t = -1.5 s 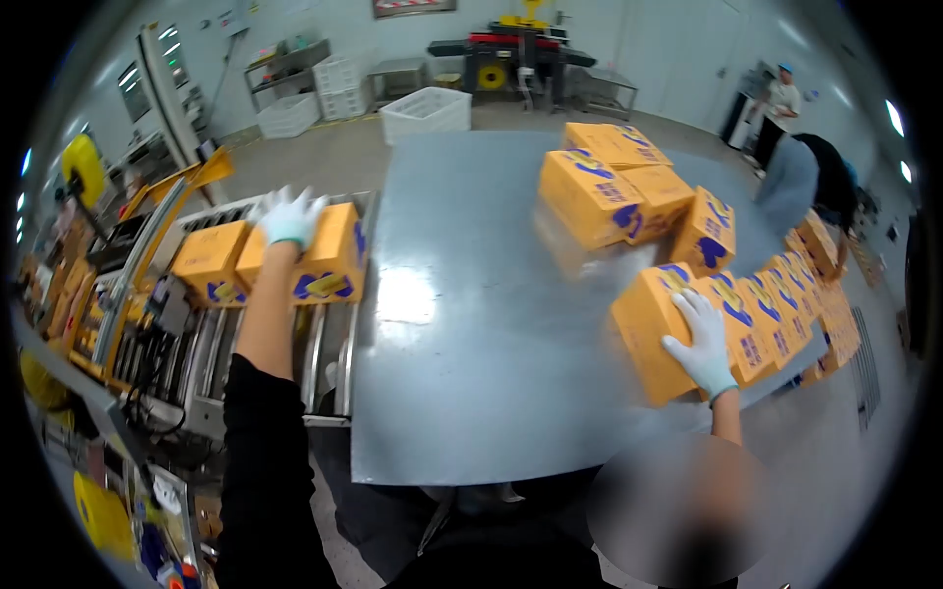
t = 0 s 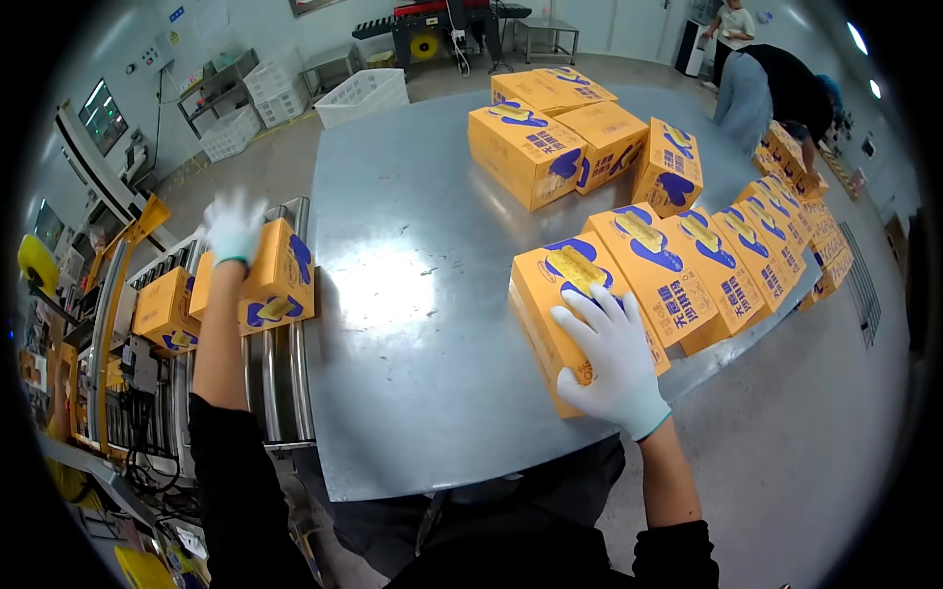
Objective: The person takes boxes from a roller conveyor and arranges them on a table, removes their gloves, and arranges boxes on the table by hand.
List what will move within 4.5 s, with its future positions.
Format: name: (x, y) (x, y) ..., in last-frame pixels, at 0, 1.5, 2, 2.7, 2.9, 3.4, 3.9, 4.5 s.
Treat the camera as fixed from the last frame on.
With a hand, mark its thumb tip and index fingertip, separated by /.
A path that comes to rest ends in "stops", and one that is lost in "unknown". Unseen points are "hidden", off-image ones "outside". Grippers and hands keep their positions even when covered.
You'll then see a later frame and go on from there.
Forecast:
white work gloves: (233, 228) (316, 492) (267, 494) (246, 472) (278, 552) hidden hidden hidden
orange snack carton: (276, 277) (276, 277) (276, 277) (276, 277) (276, 277) (503, 325) (638, 277) (680, 271)
orange snack carton: hidden (195, 328) (195, 328) (195, 328) (195, 328) (195, 328) (345, 257) (379, 339)
left hand: (259, 206)/(242, 197) (253, 435)/(268, 447) (252, 424)/(264, 412) (288, 542)/(252, 500) (262, 546)/(241, 528) (210, 493)/(201, 474) (324, 200)/(313, 205) (356, 461)/(367, 443)
right hand: (572, 369)/(565, 316) (284, 529)/(247, 493) (272, 460)/(262, 440) (265, 415)/(266, 419) (248, 556)/(233, 541) (468, 351)/(471, 298) (621, 280)/(625, 236) (377, 391)/(361, 299)

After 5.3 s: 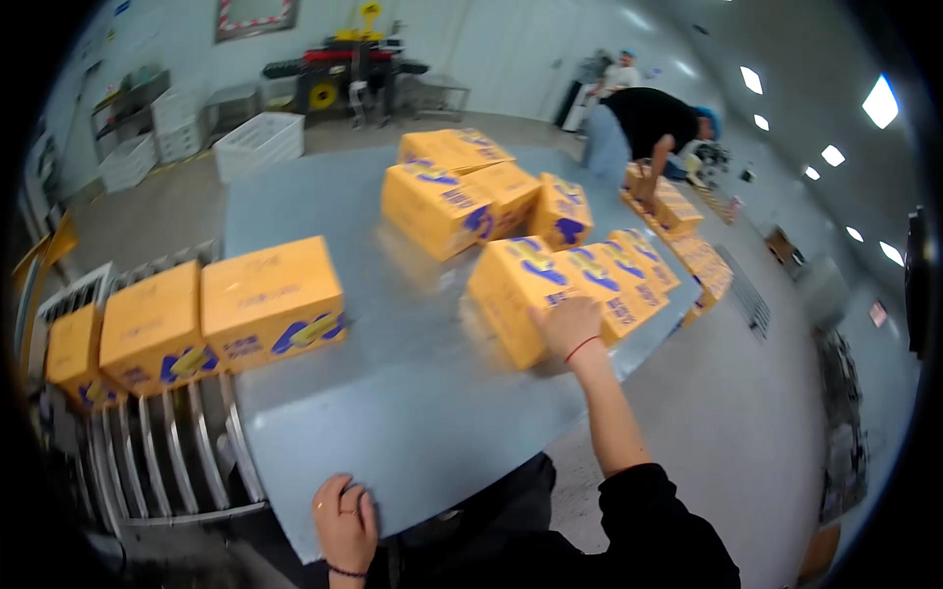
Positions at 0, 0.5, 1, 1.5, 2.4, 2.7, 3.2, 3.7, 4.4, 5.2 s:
orange snack carton: (528, 299) (600, 298) (600, 298) (600, 298) hidden hidden hidden hidden hidden hidden
orange snack carton: (274, 302) (266, 307) (548, 297) (548, 297) hidden hidden hidden hidden hidden hidden
orange snack carton: (159, 331) (159, 331) (306, 387) (510, 340) (526, 322) (526, 322) (526, 322) hidden hidden hidden
orange snack carton: hidden (75, 361) (75, 361) (75, 361) (267, 414) (334, 389) (528, 343) (621, 296) stops
orange snack carton: hidden hidden hidden (127, 361) (127, 361) (127, 361) (127, 361) (244, 321) (614, 288) (614, 288)
orange snack carton: hidden hidden hidden hidden (85, 364) (85, 364) (85, 364) (85, 364) (276, 357) (531, 322)
left hand: (363, 500)/(358, 491) (361, 502)/(357, 499) (373, 513)/(369, 510) (370, 510)/(368, 511) (371, 512)/(366, 514) (366, 506)/(363, 507) (366, 505)/(364, 506) (365, 504)/(362, 510) (369, 511)/(367, 511) (360, 505)/(360, 504)
right hand: (528, 321)/(568, 307) (265, 285)/(284, 257) (275, 440)/(248, 362) (490, 319)/(516, 275) (296, 443)/(250, 384) (311, 420)/(296, 344) (513, 330)/(535, 283) (269, 272)/(277, 235) (267, 388)/(259, 324) (506, 332)/(546, 287)

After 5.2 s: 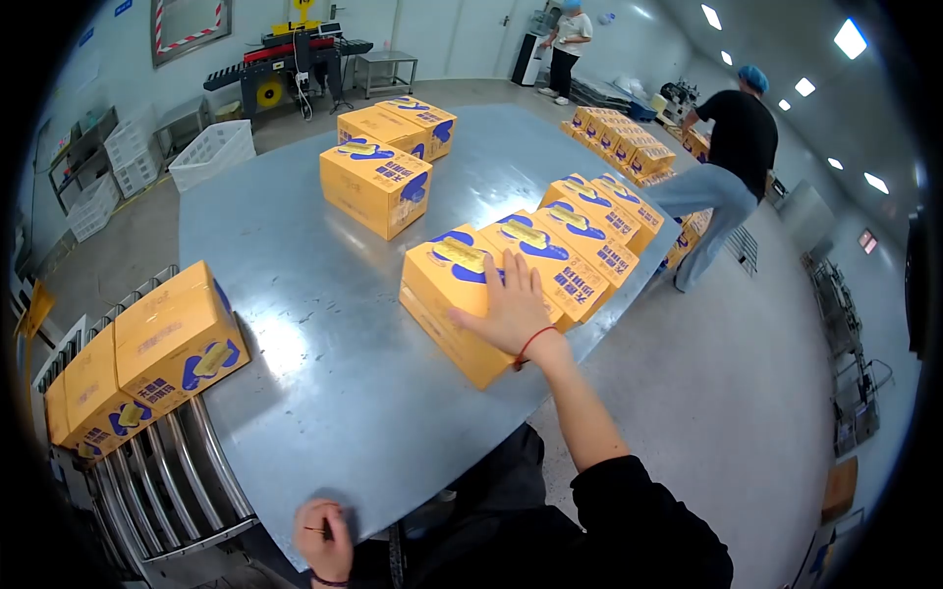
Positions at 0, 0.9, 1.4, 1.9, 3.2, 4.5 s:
orange snack carton: (471, 302) (520, 270) (520, 270) (520, 270) (520, 270) hidden
orange snack carton: (180, 336) (301, 405) (419, 345) (494, 286) (526, 264) hidden
orange snack carton: hidden (136, 359) (136, 359) (155, 337) (431, 334) (470, 311)
orange snack carton: (374, 187) (374, 187) (374, 187) (374, 187) (386, 165) (402, 468)
left hand: (334, 513)/(334, 512) (283, 466)/(262, 429) (210, 425)/(224, 418) (105, 291)/(97, 303) (411, 172)/(400, 122) (464, 547)/(448, 520)
right hand: (453, 313)/(494, 256) (429, 313)/(444, 277) (405, 392)/(379, 325) (492, 301)/(483, 233) (474, 366)/(452, 305) (491, 356)/(460, 310)

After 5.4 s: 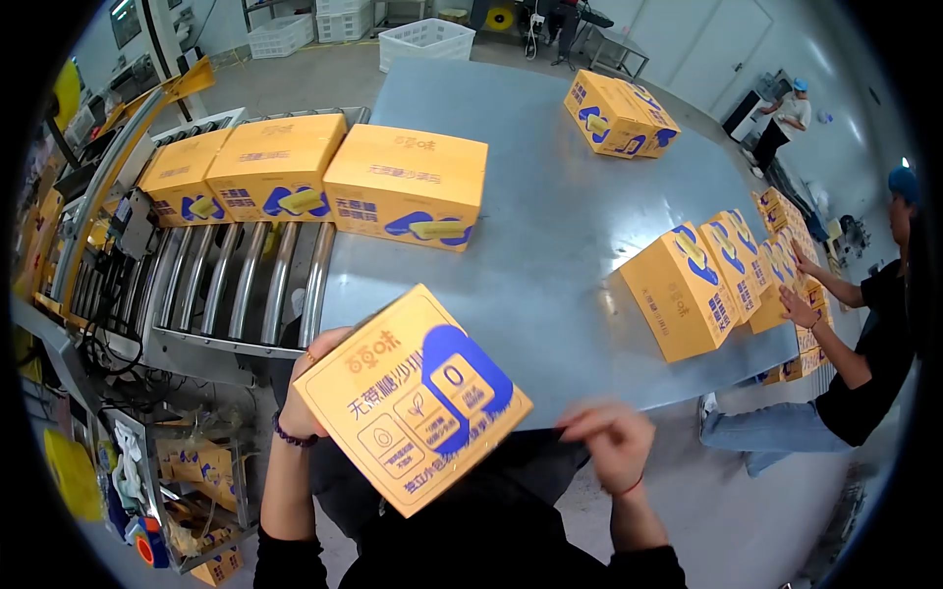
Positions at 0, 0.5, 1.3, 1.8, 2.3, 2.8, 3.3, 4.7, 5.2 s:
orange snack carton: (413, 398) (405, 412) (384, 407) (633, 338) (687, 322) (722, 315) (722, 315) hidden hidden
orange snack carton: (408, 184) (408, 184) (408, 184) (408, 184) (534, 192) (579, 349) (717, 315) (771, 299) (771, 299)
orange snack carton: (277, 169) (277, 169) (277, 169) (277, 169) (277, 169) (497, 178) (637, 380) (691, 399) (711, 346)
orange snack carton: (184, 180) (184, 180) (184, 180) (184, 180) (184, 180) (184, 180) (514, 257) (593, 333) (658, 390)
left hand: (360, 404)/(351, 329) (357, 372)/(390, 335) (336, 402)/(317, 289) (566, 457)/(561, 395) (566, 146)/(541, 130) (494, 129)/(481, 107) (522, 203)/(514, 204) (516, 371)/(545, 330) (568, 427)/(608, 396)
right hand: (579, 427)/(564, 431) (392, 345)/(386, 327) (446, 297)/(433, 277) (613, 439)/(605, 358) (662, 356)/(671, 306) (562, 377)/(589, 307) (665, 376)/(665, 345) (665, 413)/(724, 363) (683, 353)/(720, 321)

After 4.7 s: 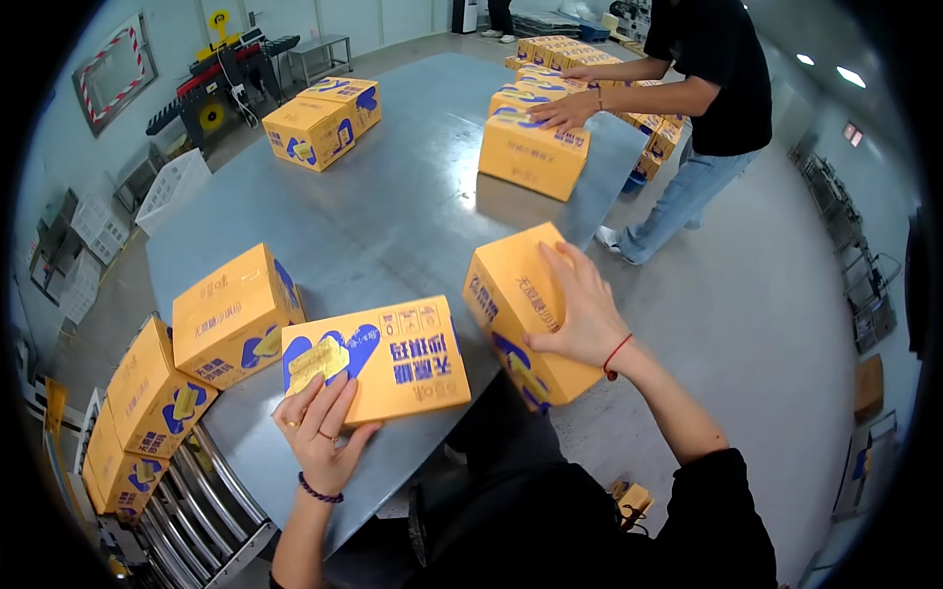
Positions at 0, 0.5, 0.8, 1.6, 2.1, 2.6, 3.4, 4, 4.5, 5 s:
orange snack carton: (530, 314) (519, 243) (548, 134) (548, 134) (548, 134) (548, 134) hidden hidden hidden hidden
orange snack carton: (376, 361) (473, 356) (538, 218) (531, 169) (531, 169) (531, 169) hidden hidden hidden hidden
orange snack carton: (236, 312) (236, 312) (236, 312) (424, 300) (493, 227) (484, 217) (484, 217) hidden hidden hidden
orange snack carton: (155, 390) (155, 390) (155, 390) (221, 322) (366, 374) (411, 353) (500, 201) (500, 201) (500, 201) hidden
orange snack carton: hidden hidden hidden (208, 340) (208, 340) (208, 340) (228, 373) (272, 409) (451, 271) (448, 241)
left hand: (375, 425)/(351, 385) (455, 426)/(452, 382) (488, 282)/(492, 230) (166, 294)/(156, 295) (374, 431)/(356, 410) (267, 586)/(475, 582) (220, 358)/(203, 357) (344, 487)/(297, 462) (343, 486)/(302, 463) outside/(223, 580)
right hand: (529, 337)/(544, 246) (506, 268)/(516, 209) (503, 275)/(508, 228) (396, 403)/(349, 318) (448, 232)/(470, 186) (399, 420)/(376, 344) (424, 269)/(416, 221) (373, 416)/(314, 347) (475, 262)/(463, 219) (336, 251)/(327, 220)

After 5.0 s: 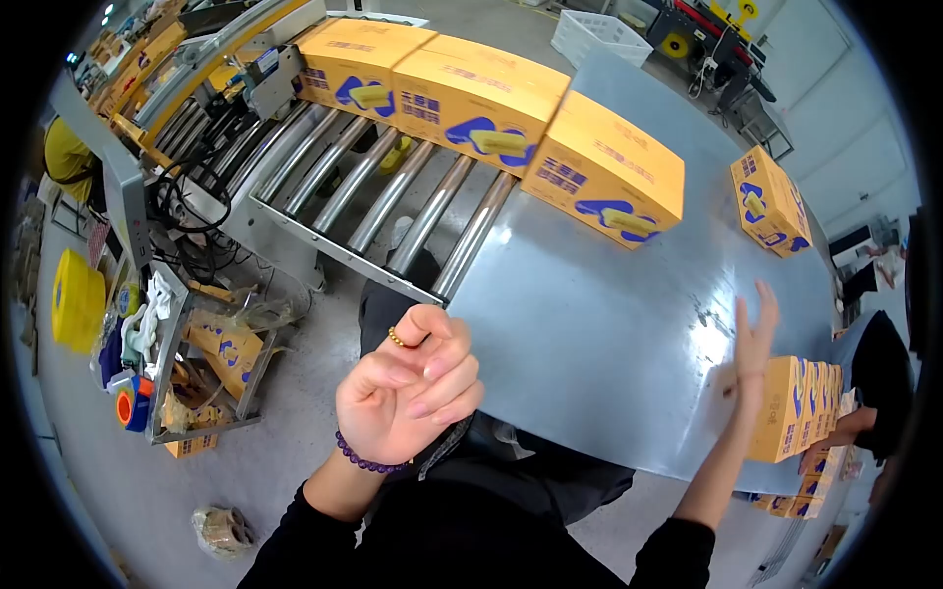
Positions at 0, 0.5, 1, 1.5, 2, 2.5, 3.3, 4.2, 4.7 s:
orange snack carton: (604, 169) (678, 236) (704, 378) (753, 447) (761, 446) (761, 446) (761, 446) (761, 446) hidden
orange snack carton: (479, 103) (479, 103) (479, 103) (479, 103) (479, 103) (479, 103) (479, 103) (739, 368) (775, 402)
orange snack carton: (358, 66) (358, 66) (358, 66) (358, 66) (358, 66) (358, 66) (358, 66) (704, 374) (727, 450)
left hand: (404, 371)/(438, 316) (315, 393)/(350, 356) (423, 423)/(458, 347) (472, 394)/(494, 342) (518, 342)/(526, 292) (514, 340)/(528, 296) (583, 254)/(602, 230) (625, 389)/(649, 317) (714, 422)/(723, 392)
right hand: (740, 303)/(758, 283) (690, 212)/(711, 190) (689, 368)/(734, 318) (755, 435)/(787, 409) (651, 412)/(679, 393) (651, 403)/(680, 382) (766, 313)/(791, 300) (725, 379)/(759, 354) (712, 418)/(750, 386)

